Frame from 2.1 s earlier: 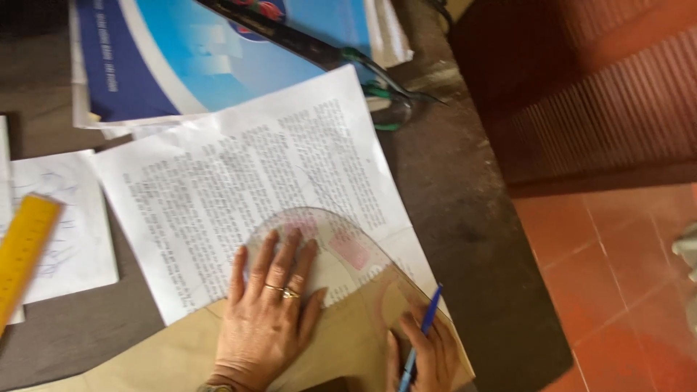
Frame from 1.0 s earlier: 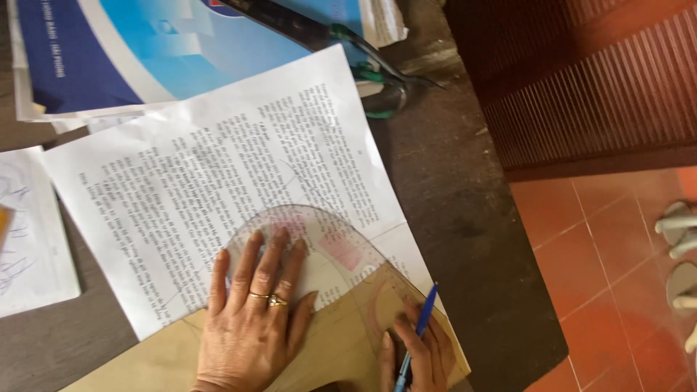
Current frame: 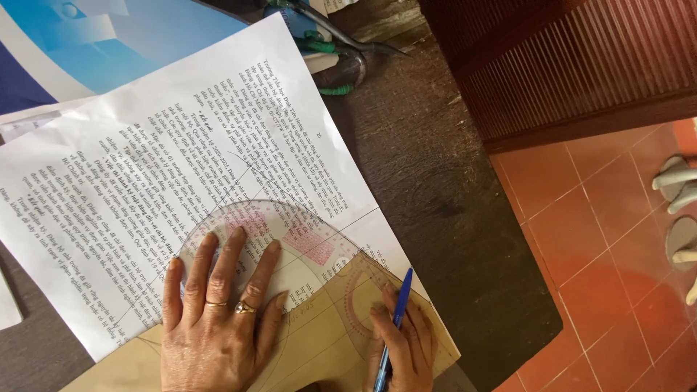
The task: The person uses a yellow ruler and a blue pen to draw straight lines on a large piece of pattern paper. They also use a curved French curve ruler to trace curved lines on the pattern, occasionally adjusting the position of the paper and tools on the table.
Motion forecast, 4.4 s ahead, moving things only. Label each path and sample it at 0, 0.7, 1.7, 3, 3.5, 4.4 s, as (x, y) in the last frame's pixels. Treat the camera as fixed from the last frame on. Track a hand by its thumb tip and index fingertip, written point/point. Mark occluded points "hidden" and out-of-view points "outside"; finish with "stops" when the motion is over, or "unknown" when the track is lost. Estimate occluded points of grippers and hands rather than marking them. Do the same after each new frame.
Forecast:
blue pen: (394, 327) (398, 321) (400, 289) (221, 165) (293, 163) (384, 222)
clear plastic French curve: (332, 264) (336, 266) (322, 272) (302, 274) (310, 276) (317, 278)
left hand: (284, 290)/(274, 245) (285, 293)/(275, 245) (284, 302)/(269, 251) (272, 303)/(256, 255) stops
right hand: (377, 322)/(367, 311) (391, 318)/(371, 312) (390, 280)/(360, 272) (182, 188)/(205, 191) (263, 178)/(266, 184) (352, 224)/(347, 226)

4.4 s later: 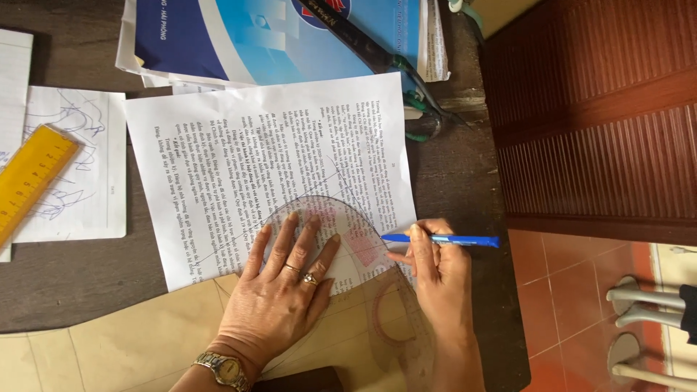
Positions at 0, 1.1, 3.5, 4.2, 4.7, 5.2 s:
blue pen: (441, 240) (364, 167) (399, 252) (384, 295) stops
clear plastic French curve: (381, 267) (369, 260) (367, 237) (372, 270) stops
right hand: (417, 234)/(406, 236) (339, 171)/(334, 183) (388, 272)/(383, 251) (370, 294)/(368, 274) (368, 291)/(366, 271) (368, 289)/(365, 270)

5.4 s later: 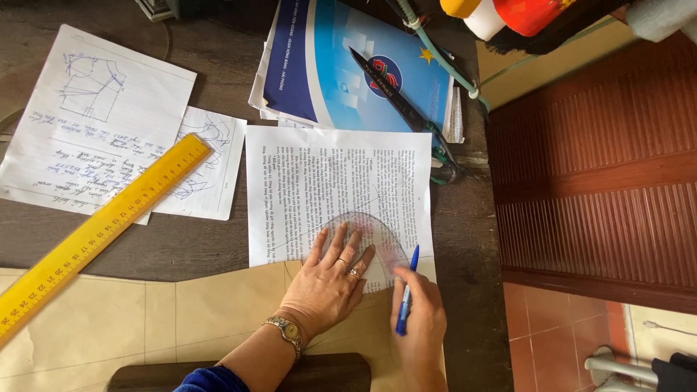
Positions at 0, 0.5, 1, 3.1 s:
yellow straight ruler: (89, 240) (89, 240) (89, 240) (109, 225)
blue pen: (407, 291) (397, 193) (375, 187) (465, 303)
clear plastic French curve: (396, 273) (395, 273) (393, 272) (449, 265)
left hand: (367, 284)/(374, 246) (366, 284)/(373, 248) (366, 284)/(373, 247) (85, 269)/(73, 243)
right hand: (400, 282)/(397, 271) (383, 189)/(370, 203) (359, 187)/(351, 203) (445, 285)/(466, 279)

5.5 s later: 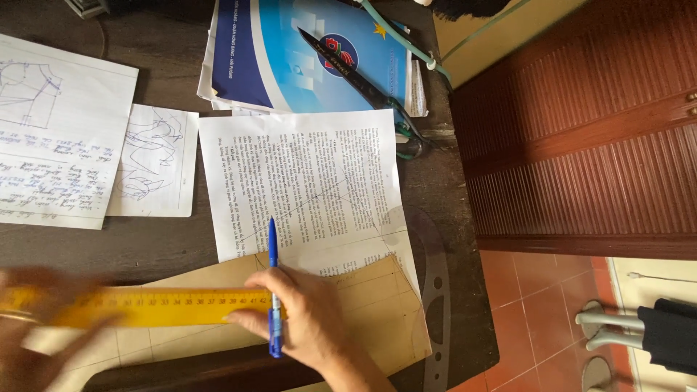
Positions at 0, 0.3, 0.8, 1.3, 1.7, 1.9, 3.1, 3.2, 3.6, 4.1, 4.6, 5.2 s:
yellow straight ruler: (114, 307) (136, 331) (152, 287) (159, 274) (163, 271) (163, 269) (163, 266) (163, 266) (163, 266) (163, 267) (161, 267) (140, 301)
blue pen: (274, 289) (300, 269) (404, 213) (389, 207) (379, 196) (377, 193) (364, 190) (362, 189) (357, 177) (351, 172) (281, 195) (383, 236)
left hand: (139, 328)/(125, 284) (187, 343)/(208, 294) (194, 292)/(201, 249) (201, 275)/(207, 239) (200, 273)/(208, 238) (196, 272)/(205, 238) (190, 272)/(198, 237) (190, 273)/(198, 238) (191, 273)/(198, 236) (191, 274)/(198, 238) (191, 272)/(198, 235) (187, 316)/(198, 264)
right hand: (229, 315)/(250, 289) (270, 273)/(277, 271) (397, 201)/(384, 181) (388, 197)/(373, 195) (374, 186)/(363, 187) (372, 183)/(361, 185) (355, 180)/(348, 186) (352, 180)/(345, 185) (344, 172)/(340, 180) (337, 170)/(335, 177) (264, 195)/(264, 203) (369, 232)/(352, 226)

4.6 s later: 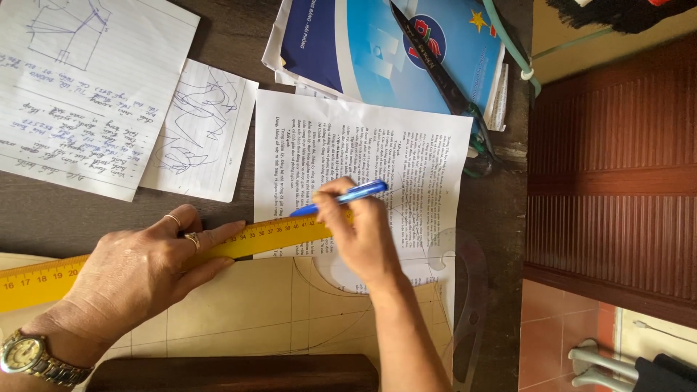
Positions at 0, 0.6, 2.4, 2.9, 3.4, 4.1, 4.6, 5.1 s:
yellow straight ruler: (191, 253) (164, 291) hidden hidden (31, 348) (413, 369) (391, 382) (401, 390)
blue pen: (339, 200) (455, 277) outside (411, 315) (405, 389) outside outside outside
left hand: (221, 263)/(234, 222) (212, 315)/(232, 260) unknown
right hand: (321, 197)/(317, 204) (440, 270)/(417, 255) outside/(224, 387) (377, 317)/(406, 291) (360, 387)/(397, 357) outside outside outside

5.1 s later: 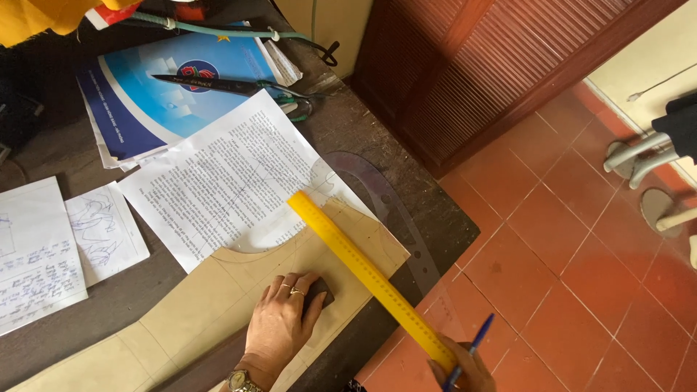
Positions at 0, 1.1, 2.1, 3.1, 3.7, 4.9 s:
yellow straight ruler: (379, 285) (355, 275) (349, 272) (341, 266) (319, 237) (319, 236)
blue pen: (469, 351) (441, 337) (436, 336) (398, 315) (356, 259) (356, 260)
left hand: (321, 296)/(315, 279) (321, 298)/(315, 280) (322, 298)/(316, 281) (325, 300)/(315, 283) (337, 294)/(324, 279) (334, 294)/(322, 284)
right hand: (427, 360)/(438, 333) (402, 354)/(413, 324) (397, 354)/(410, 324) (361, 322)/(373, 302) (335, 267)/(331, 255) (337, 267)/(331, 260)

